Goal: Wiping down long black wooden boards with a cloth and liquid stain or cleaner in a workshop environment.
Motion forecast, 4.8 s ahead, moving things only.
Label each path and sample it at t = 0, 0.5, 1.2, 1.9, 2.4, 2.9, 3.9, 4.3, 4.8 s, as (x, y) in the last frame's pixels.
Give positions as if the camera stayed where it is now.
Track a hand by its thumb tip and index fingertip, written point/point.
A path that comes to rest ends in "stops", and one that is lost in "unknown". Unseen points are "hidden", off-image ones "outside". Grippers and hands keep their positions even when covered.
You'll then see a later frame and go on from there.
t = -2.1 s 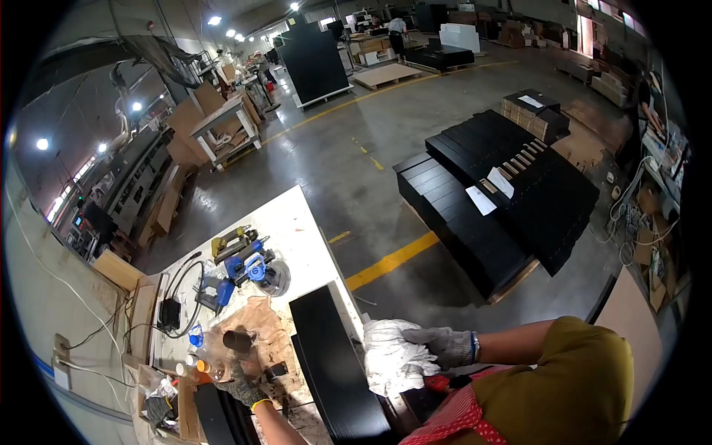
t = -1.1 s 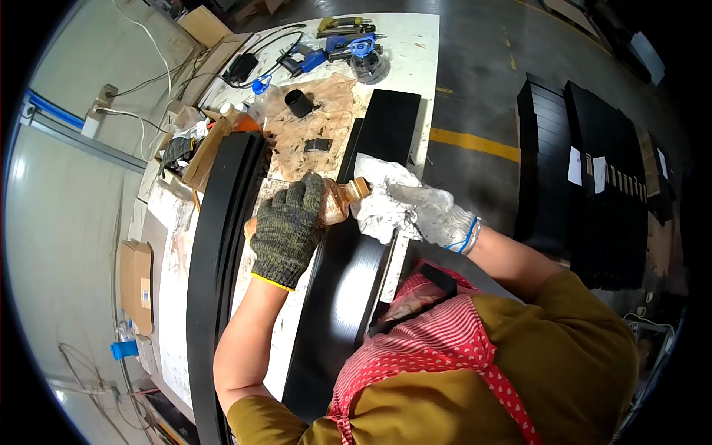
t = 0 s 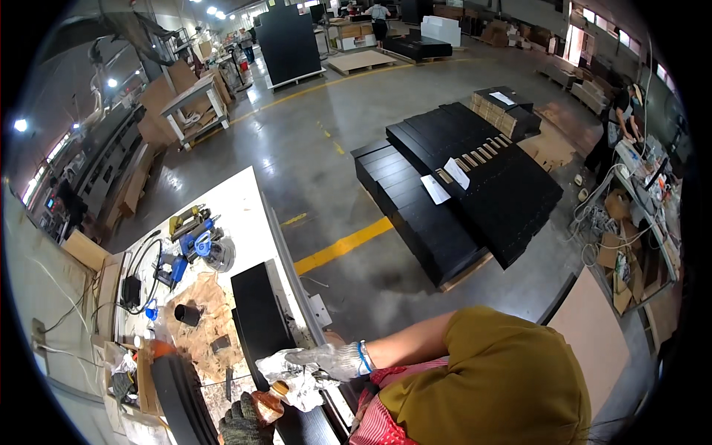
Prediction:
white cloth rag: (295, 378) (280, 372) (313, 362) (310, 321) (239, 270) (240, 294) (270, 346) (250, 261) (268, 325)
clear plastic bottle with orange cap: (263, 407) (224, 388) (181, 355) stops
left hand: (265, 411)/(249, 396) (248, 395)/(208, 378) (185, 352)/(163, 356) outside outside outside outside stops
right hand: (286, 357)/(279, 367) (279, 339)/(268, 358) (317, 333)/(302, 345) (308, 330)/(296, 321) (250, 289)/(240, 289) (247, 295)/(240, 294) (266, 335)/(255, 322) (251, 274)/(253, 271) (264, 311)/(261, 307)

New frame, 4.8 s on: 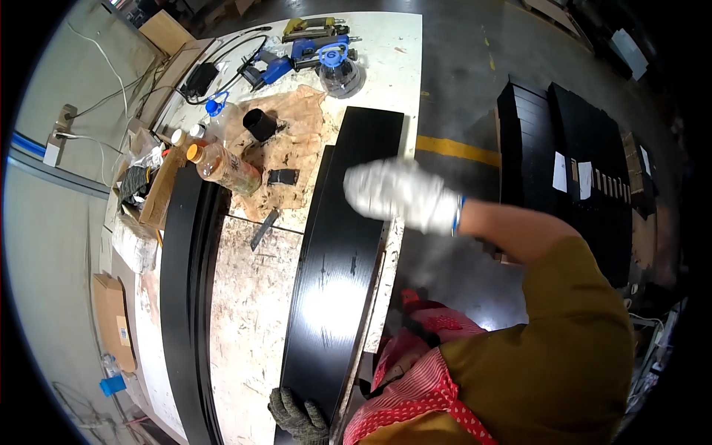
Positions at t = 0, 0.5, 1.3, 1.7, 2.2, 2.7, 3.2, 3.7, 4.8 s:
white cloth rag: (365, 187) (385, 119) (329, 326) (303, 312) (303, 315) (306, 342) (287, 376) (293, 350) (296, 423)
left hand: (309, 402)/(284, 390) (306, 400)/(281, 388) (308, 397)/(282, 385) (307, 395)/(283, 383) outside/(277, 441) outside/(279, 442) outside outside outside
right hand: (373, 169)/(369, 161) (375, 140)/(376, 138) (327, 321)/(321, 313) (307, 310)/(308, 303) (308, 312)/(298, 303) (314, 341)/(309, 335) (289, 385)/(286, 379) (294, 359)/(298, 353) (284, 429)/(287, 423)

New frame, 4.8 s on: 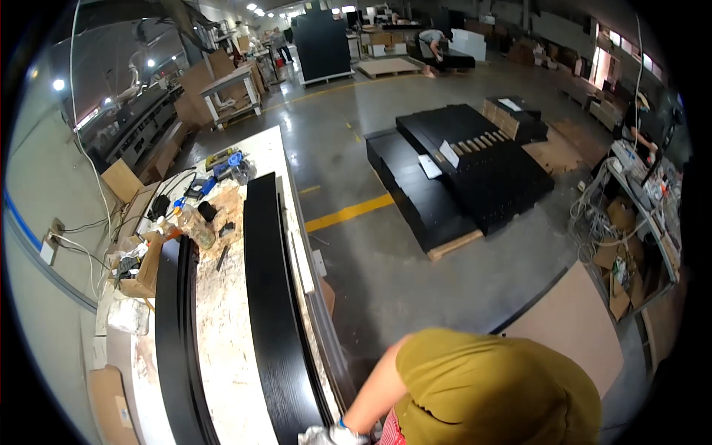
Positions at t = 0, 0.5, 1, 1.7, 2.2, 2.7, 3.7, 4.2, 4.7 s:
white cloth rag: (313, 437) outside outside (273, 361) outside outside outside outside hidden
right hand: outside/(304, 441) outside outside (283, 368)/(278, 368) outside outside outside outside unknown

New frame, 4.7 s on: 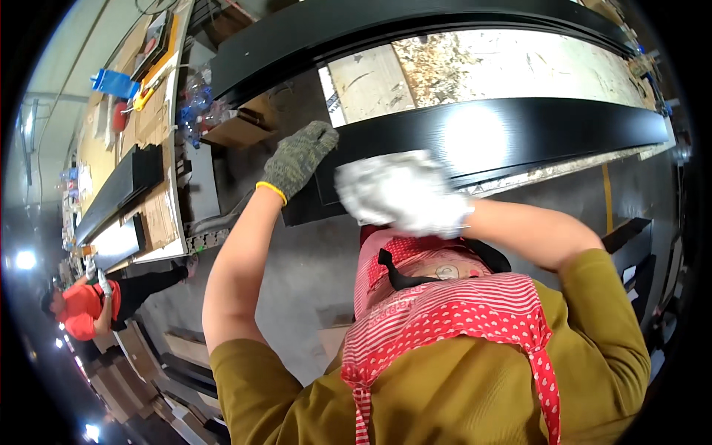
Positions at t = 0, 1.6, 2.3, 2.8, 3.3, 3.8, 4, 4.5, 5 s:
white cloth rag: (373, 186) (339, 155) (338, 159) (314, 134) (355, 184) (327, 193) (362, 177) (359, 135) (322, 138)
left hand: (322, 149)/(333, 136) (476, 163)/(470, 134) (484, 178)/(478, 152) (483, 162)/(476, 130) (465, 168)/(465, 141) (488, 172)/(479, 136) (488, 166)/(476, 129) (494, 134)/(479, 101) (488, 136)/(480, 109)
right hand: (384, 201)/(373, 188) (335, 163)/(333, 161) (345, 153)/(342, 155) (318, 150)/(313, 147) (356, 192)/(347, 190) (350, 212)/(327, 209) (377, 197)/(351, 198) (367, 139)/(349, 131) (330, 149)/(324, 146)

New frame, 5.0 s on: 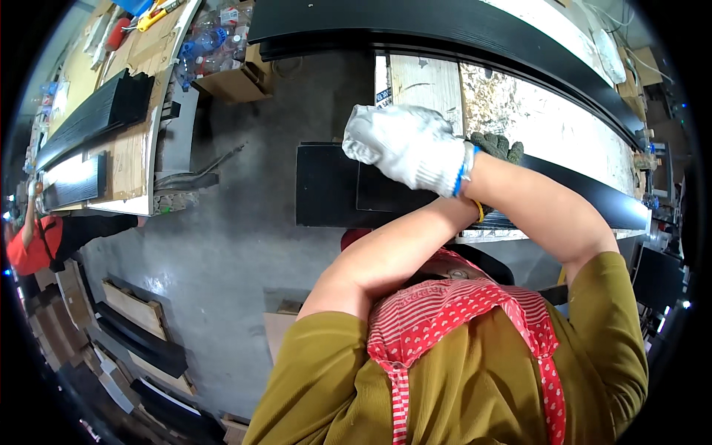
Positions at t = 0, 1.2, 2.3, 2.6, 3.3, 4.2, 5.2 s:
white cloth rag: (370, 133) (541, 161) (378, 144) (387, 146) (364, 117) (578, 206) (606, 273)
left hand: (512, 186)/(513, 157) (415, 204)/(421, 199) (515, 194)/(512, 163) (520, 196)/(517, 164) (516, 192)/(514, 162) (515, 187)/(513, 148) (616, 256)/(611, 249)
right hand: (376, 149)/(369, 143) (544, 143)/(545, 122) (375, 155)/(373, 148) (382, 154)/(378, 148) (369, 131)/(368, 126) (616, 204)/(611, 189) (612, 288)/(610, 275)

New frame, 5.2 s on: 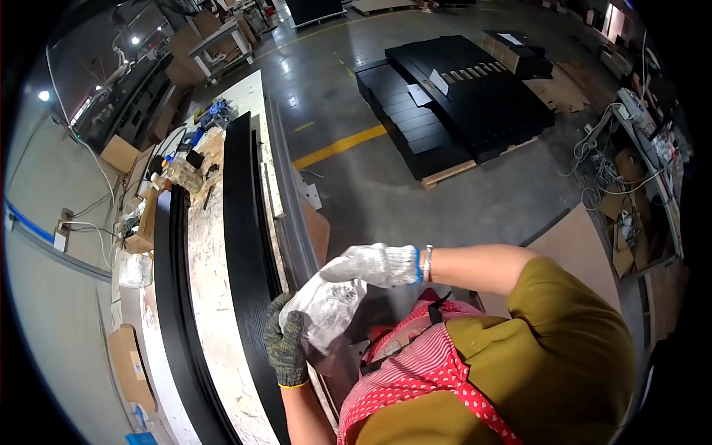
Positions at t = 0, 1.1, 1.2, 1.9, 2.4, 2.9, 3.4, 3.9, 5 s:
white cloth rag: (325, 308) (269, 162) (293, 159) (288, 153) (250, 152) (254, 161) (255, 180) (278, 149) (296, 161)
clear plastic bottle with orange cap: (185, 175) (185, 175) (185, 175) (179, 175) (227, 173) (217, 184) (229, 190) (172, 184) (175, 184)
left hand: (293, 311)/(294, 299) (173, 185)/(154, 188) (177, 172)/(159, 178) (190, 177)/(167, 184) (234, 191)/(226, 170) (226, 195)/(224, 178) (235, 205)/(227, 189) (183, 185)/(156, 194) (200, 183)/(184, 188)
right hand: (334, 279)/(323, 278) (283, 148)/(265, 156) (301, 147)/(288, 160) (296, 144)/(287, 153) (250, 149)/(249, 147) (256, 152)/(248, 159) (254, 170)/(244, 181) (284, 131)/(273, 144) (307, 151)/(304, 155)

